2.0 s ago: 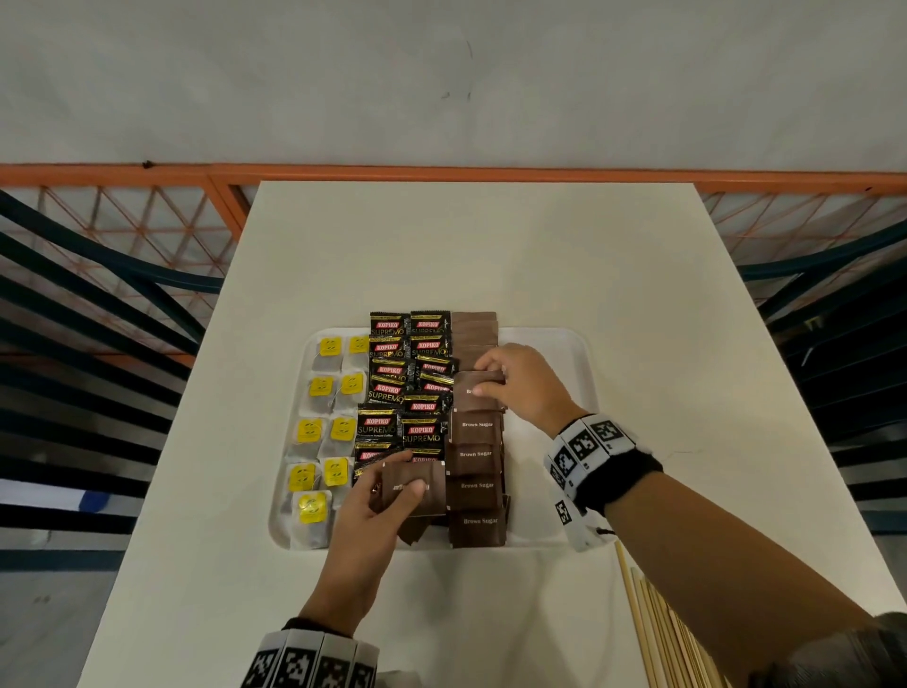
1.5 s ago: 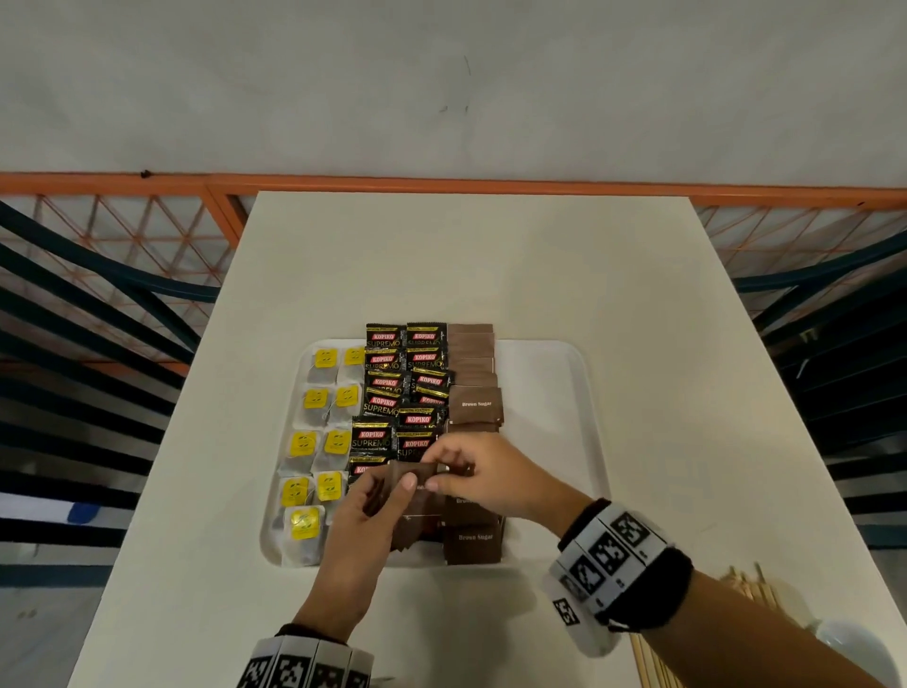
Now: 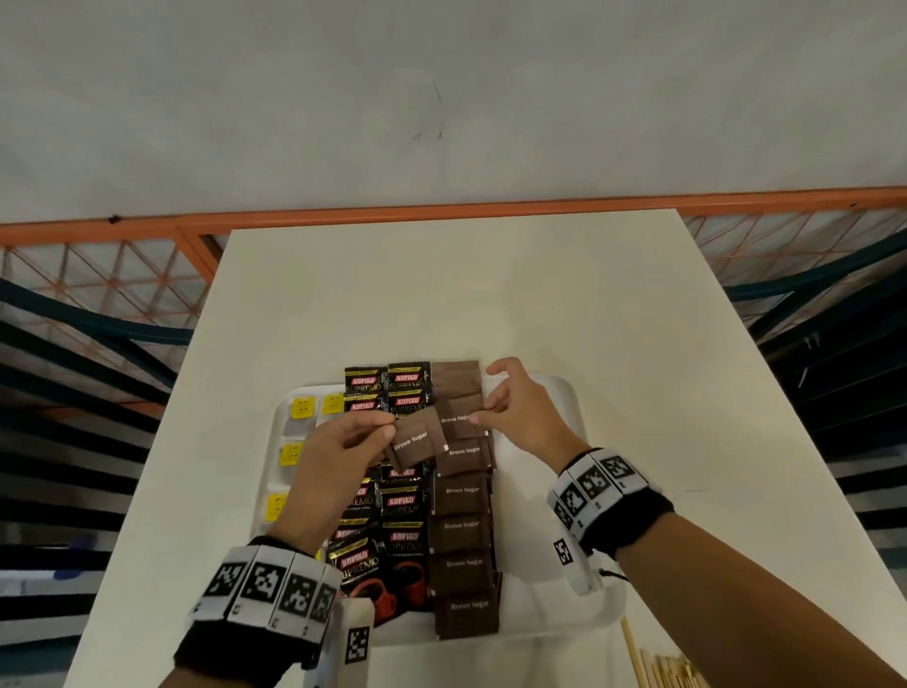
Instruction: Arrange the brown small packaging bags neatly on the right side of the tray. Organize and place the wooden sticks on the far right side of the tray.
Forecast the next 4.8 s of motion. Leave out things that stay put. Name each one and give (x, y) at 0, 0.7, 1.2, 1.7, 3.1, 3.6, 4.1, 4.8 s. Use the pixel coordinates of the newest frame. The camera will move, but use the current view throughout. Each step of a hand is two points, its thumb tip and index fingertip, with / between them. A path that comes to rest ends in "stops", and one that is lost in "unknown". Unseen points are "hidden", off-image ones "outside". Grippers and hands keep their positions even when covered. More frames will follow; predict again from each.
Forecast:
bundle of wooden sticks: (663, 667) (663, 667) (663, 667) outside (552, 662) outside outside outside
brown sugar packet: (417, 438) (460, 380) stops
left hand: (389, 428)/(394, 418) (425, 374)/(435, 360) (535, 576)/(554, 574) outside (584, 638)/(590, 662) (553, 674)/outside outside outside
right hand: (469, 415)/(484, 373) (599, 541)/(599, 539) outside outside outside outside/(772, 668) outside/(781, 685) outside

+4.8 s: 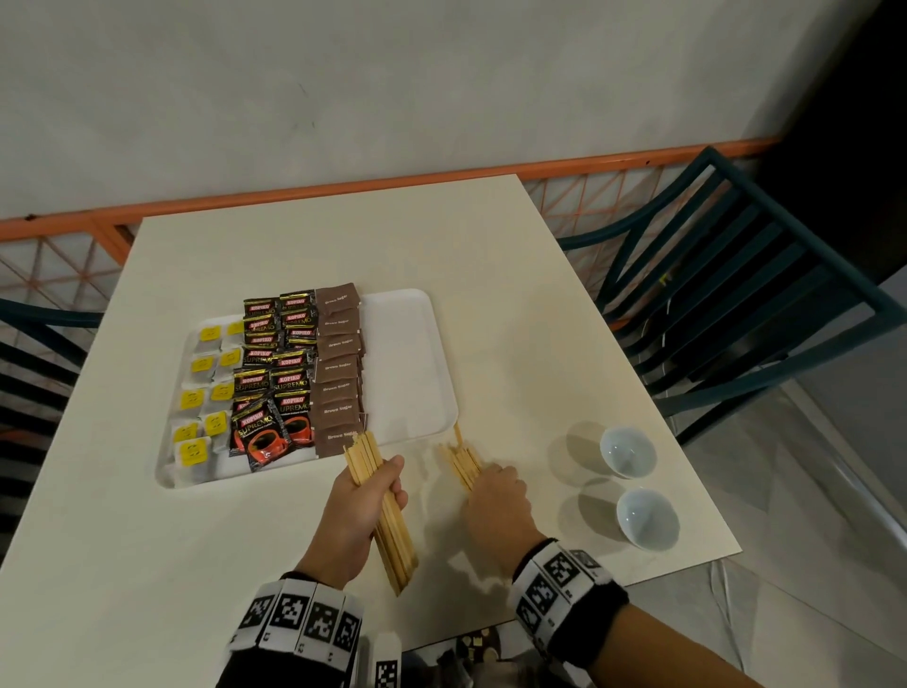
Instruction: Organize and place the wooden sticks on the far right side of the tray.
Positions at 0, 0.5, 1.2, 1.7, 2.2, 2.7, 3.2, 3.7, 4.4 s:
bundle of wooden sticks: (381, 511) (392, 515) (436, 498) (409, 474) (387, 442) (402, 437) (386, 453) (377, 446) (375, 449)
left hand: (400, 457)/(397, 479) (412, 461)/(410, 478) (460, 448)/(458, 445) (432, 431)/(425, 425) (400, 402)/(393, 403) (423, 412)/(412, 396) (420, 447)/(408, 428) (422, 448)/(409, 417) (419, 448)/(406, 412)
right hand: (467, 501)/(490, 484) (494, 502)/(509, 493) (439, 496)/(439, 474) (415, 482)/(417, 431) (443, 432)/(419, 453) (426, 441)/(404, 446) (381, 525)/(366, 443) (367, 502)/(355, 475) (369, 504)/(356, 481)

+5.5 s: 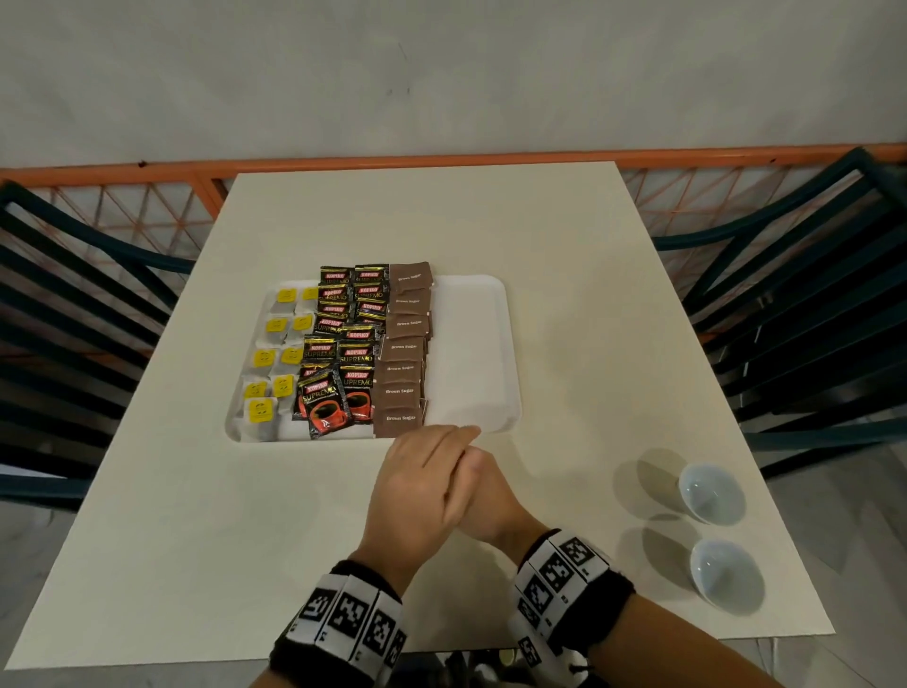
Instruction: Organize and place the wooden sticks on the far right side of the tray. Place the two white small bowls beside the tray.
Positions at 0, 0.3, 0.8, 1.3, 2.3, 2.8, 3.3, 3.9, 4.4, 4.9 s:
white plastic tray: (374, 355) (374, 355) (374, 355) (374, 355) (374, 355) (374, 355) (380, 360) (370, 333) (363, 273) (359, 251)
bundle of wooden sticks: (442, 475) (447, 461) (456, 439) (463, 418) (471, 363) (473, 361) (432, 248) stops
left hand: (475, 444)/(477, 424) (482, 453)/(491, 424) (476, 437)/(461, 448) (428, 377)/(441, 389) (457, 336)/(462, 340) (457, 341)/(458, 323) (291, 458)/(225, 416) (253, 418)/(238, 395) (250, 338)/(240, 308) (254, 312)/(242, 287)
right hand: (418, 473)/(415, 483) (419, 470)/(422, 455) (399, 458)/(413, 466) (409, 412)/(402, 393) (477, 344)/(479, 351) (498, 346)/(498, 355) (490, 445)/(508, 389) (470, 403)/(494, 361) (452, 328)/(471, 303) (439, 301)/(458, 281)

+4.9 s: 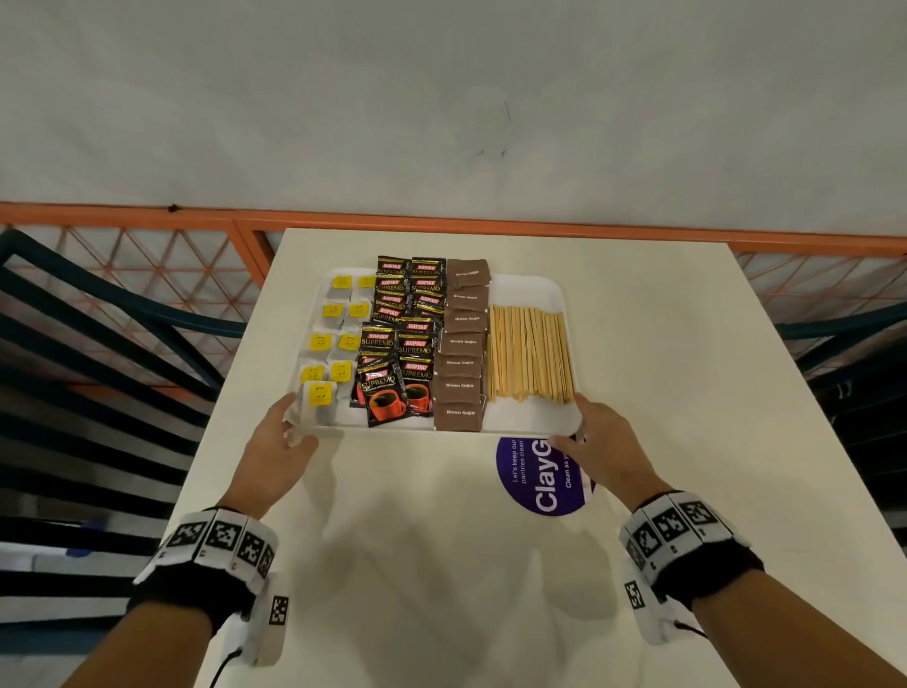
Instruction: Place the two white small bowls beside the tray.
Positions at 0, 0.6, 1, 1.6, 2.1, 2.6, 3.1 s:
small white bowl: outside outside outside outside (715, 524) (620, 397) (612, 379)
small white bowl: outside outside outside outside (904, 535) (649, 341) (606, 321)
left hand: (312, 435)/(297, 396) (454, 593)/(475, 562) outside outside (752, 569)/(728, 480) (657, 412)/(604, 358) (644, 387)/(595, 348)
right hand: (548, 436)/(567, 405) (676, 650)/(676, 623) outside outside (876, 569)/(886, 492) (641, 367)/(647, 308) (599, 348)/(608, 289)

